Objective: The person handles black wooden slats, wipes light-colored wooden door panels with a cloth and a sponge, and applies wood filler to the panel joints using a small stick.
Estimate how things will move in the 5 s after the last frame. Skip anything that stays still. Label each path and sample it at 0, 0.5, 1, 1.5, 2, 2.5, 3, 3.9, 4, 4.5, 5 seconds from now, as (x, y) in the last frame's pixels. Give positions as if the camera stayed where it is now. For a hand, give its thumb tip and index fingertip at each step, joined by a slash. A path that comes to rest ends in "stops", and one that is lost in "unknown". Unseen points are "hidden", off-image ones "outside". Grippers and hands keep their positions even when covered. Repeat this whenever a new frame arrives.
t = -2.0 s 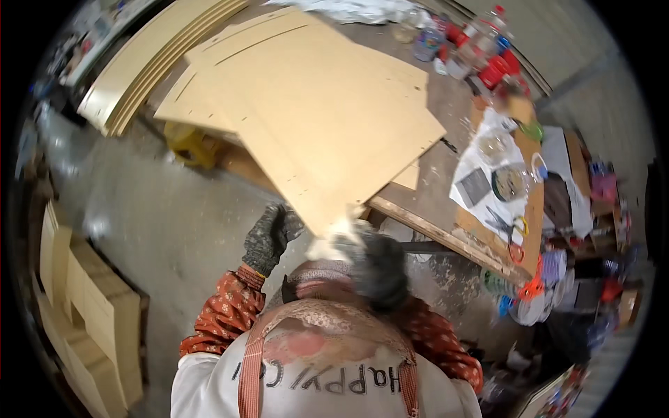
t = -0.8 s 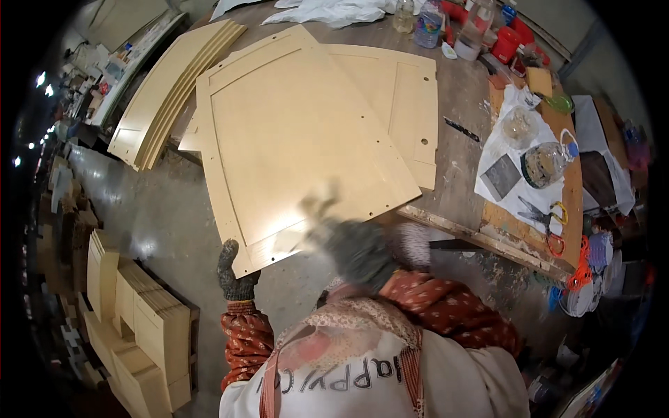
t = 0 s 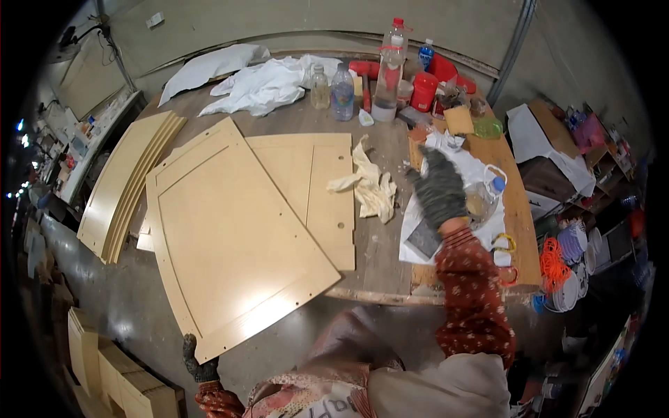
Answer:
light wooden door panel with grooves: (230, 240) (222, 234) (229, 250) (233, 245) (233, 245) (233, 245) (233, 245) (202, 266) (191, 262) (162, 187) (236, 238)
yellow sponge: (458, 120) (467, 122) (461, 75) (235, 375) (280, 352) (353, 305) (357, 296) (361, 240) (364, 234) (361, 218) (402, 252)
left hand: (190, 339)/(192, 326) (184, 347)/(185, 333) (190, 334)/(192, 324) (203, 342)/(211, 334) (214, 365)/(222, 358) (245, 350)/(252, 340) (284, 334)/(291, 319) (188, 367)/(186, 361) (181, 371)/(179, 362) (122, 319)/(114, 313) (150, 306)/(152, 293)
right hand: (410, 171)/(421, 147) (462, 113)/(476, 103) (460, 89)/(472, 69) (244, 369)/(233, 361) (279, 368)/(262, 349) (343, 317)/(357, 289) (367, 300)/(375, 275) (361, 256)/(366, 216) (361, 249)/(367, 216) (352, 240)/(377, 203) (393, 273)/(420, 251)

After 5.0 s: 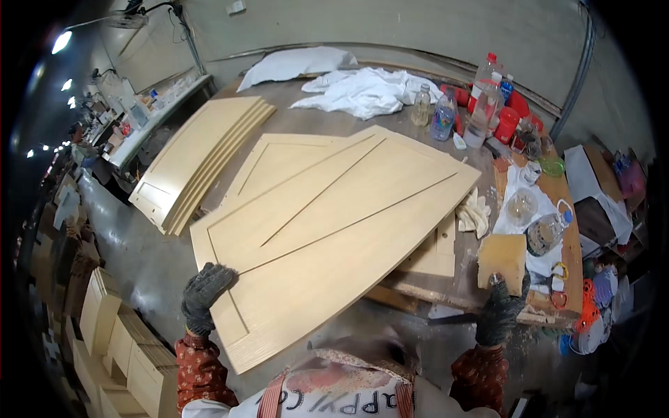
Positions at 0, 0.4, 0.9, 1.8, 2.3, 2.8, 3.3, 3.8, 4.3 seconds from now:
light wooden door panel with grooves: (329, 235) (332, 228) (324, 234) (335, 221) (329, 225) (309, 221) (292, 218) (299, 220) (298, 236)
yellow sponge: (502, 262) (479, 267) (419, 262) (503, 183) (482, 190) (482, 190) (482, 190) (482, 190) hidden
gray sanding pad: (508, 252) (508, 252) (508, 252) (508, 252) (399, 281) (250, 295) (234, 246) (240, 257) (221, 217)
left hand: (228, 291)/(233, 277) (242, 275)/(236, 256) (245, 321)/(262, 310) (232, 308)/(238, 304) (225, 309)/(229, 305) (249, 310)/(249, 297) (270, 313)/(247, 299) (280, 316)/(263, 301) (285, 324)/(262, 307)
right hand: (495, 279)/(513, 263) (480, 291)/(492, 273) (432, 286)/(423, 270) (513, 202)/(522, 173) (496, 257)/(509, 239) (263, 305)/(252, 286) (254, 275)/(236, 261) (254, 282)/(236, 265) (234, 240)/(222, 224)

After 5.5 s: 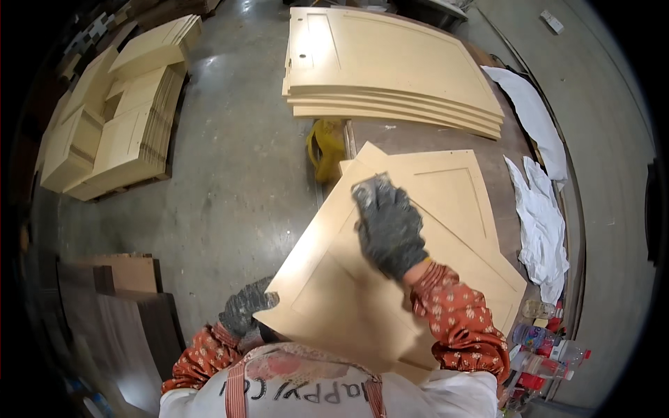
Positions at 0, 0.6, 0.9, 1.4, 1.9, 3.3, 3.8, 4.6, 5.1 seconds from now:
light wooden door panel with grooves: (387, 277) (377, 271) (383, 261) (392, 266) (400, 270) (409, 302) (422, 308) (425, 299) (429, 288)
gray sanding pad: (371, 190) (376, 171) (295, 283) (322, 259) (318, 273) (434, 386) (418, 369) (440, 359) (481, 379)
left hand: (277, 294)/(288, 279) (276, 292)/(286, 274) (270, 290)/(276, 275) (273, 290)/(278, 274) (269, 298)/(280, 284) (238, 244)/(255, 237) (294, 258)/(308, 241) (315, 240)/(317, 214) (315, 216)/(319, 194)
right hand: (367, 212)/(368, 181) (367, 205)/(364, 179) (310, 296)/(298, 271) (322, 284)/(317, 255) (307, 310)/(302, 279) (409, 381)/(428, 376) (405, 376)/(423, 368) (433, 367)/(451, 364) (463, 377)/(480, 374)

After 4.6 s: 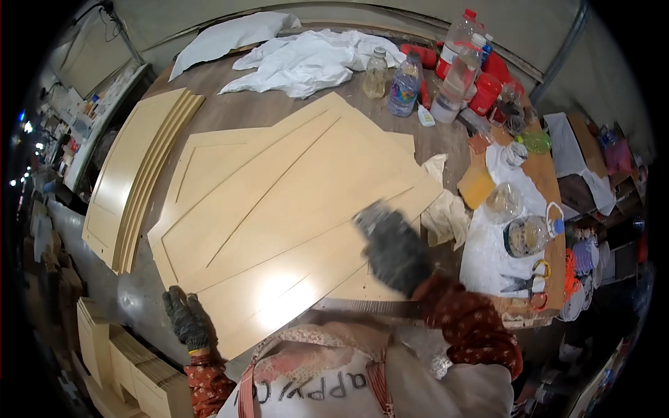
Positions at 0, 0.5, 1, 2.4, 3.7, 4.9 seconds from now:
light wooden door panel with grooves: (293, 219) (286, 210) (283, 210) (229, 209) (260, 208) (316, 205)
gray sanding pad: (373, 219) (430, 172) (400, 161) (158, 208) (371, 107) (427, 233)
left hand: (191, 298)/(176, 288) (177, 289)/(168, 280) (167, 267)/(160, 256) (176, 260)/(170, 245) (174, 264)/(169, 251) (263, 154)/(256, 136)
right hand: (377, 232)/(385, 208) (410, 198)/(415, 175) (392, 179)/(394, 156) (160, 219)/(154, 207) (357, 118)/(364, 112) (415, 244)/(434, 222)

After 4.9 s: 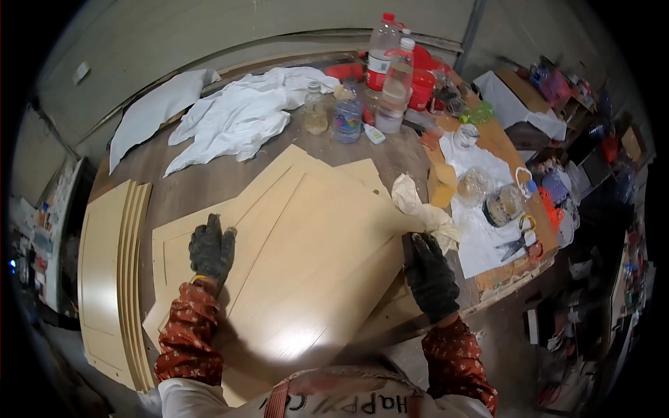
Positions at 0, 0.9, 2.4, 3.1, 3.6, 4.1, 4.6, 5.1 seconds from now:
gray sanding pad: (416, 249) (432, 223) (377, 181) (374, 178) (376, 164) (374, 170) (386, 169) (398, 169)
left hand: (229, 233)/(215, 217) (221, 233)/(208, 218) (278, 236)/(262, 216) (280, 236)/(262, 216) unknown
right hand: (409, 263)/(418, 237) (431, 241)/(434, 220) (387, 201)/(371, 187) (391, 193)/(369, 188) (391, 176)/(372, 167) (390, 184)/(371, 172) (402, 173)/(392, 152) (471, 137)/(473, 136)

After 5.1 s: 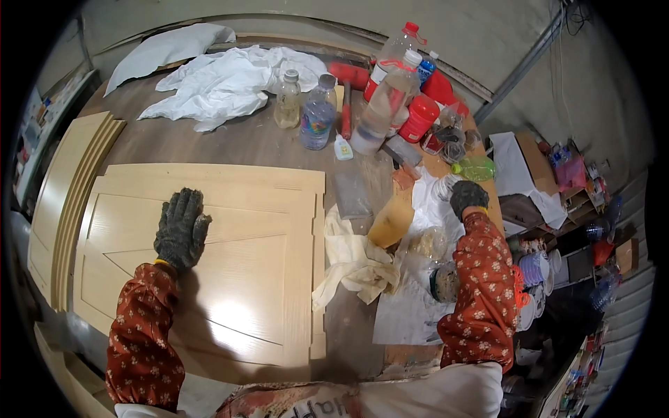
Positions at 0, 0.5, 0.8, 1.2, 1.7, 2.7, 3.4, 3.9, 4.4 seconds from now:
small flat filler stick: hidden (438, 169) (374, 218) (396, 284) (405, 315) (379, 335) (412, 337) (406, 277) (286, 278)
clear plastic dome cover: (429, 245) (429, 245) (429, 245) (429, 245) (429, 245) (442, 224) stops
small cup of wood filler: (426, 247) (426, 247) (426, 247) (426, 247) (426, 247) (426, 247) (415, 258) (418, 344) (251, 347)
right hand: (456, 191)/(459, 190) (466, 193)/(457, 187) (400, 241)/(388, 233) (413, 302)/(402, 295) (415, 335)/(406, 330) (384, 361)/(392, 344) (423, 352)/(419, 343) (415, 321)/(397, 308) (302, 314)/(295, 290)

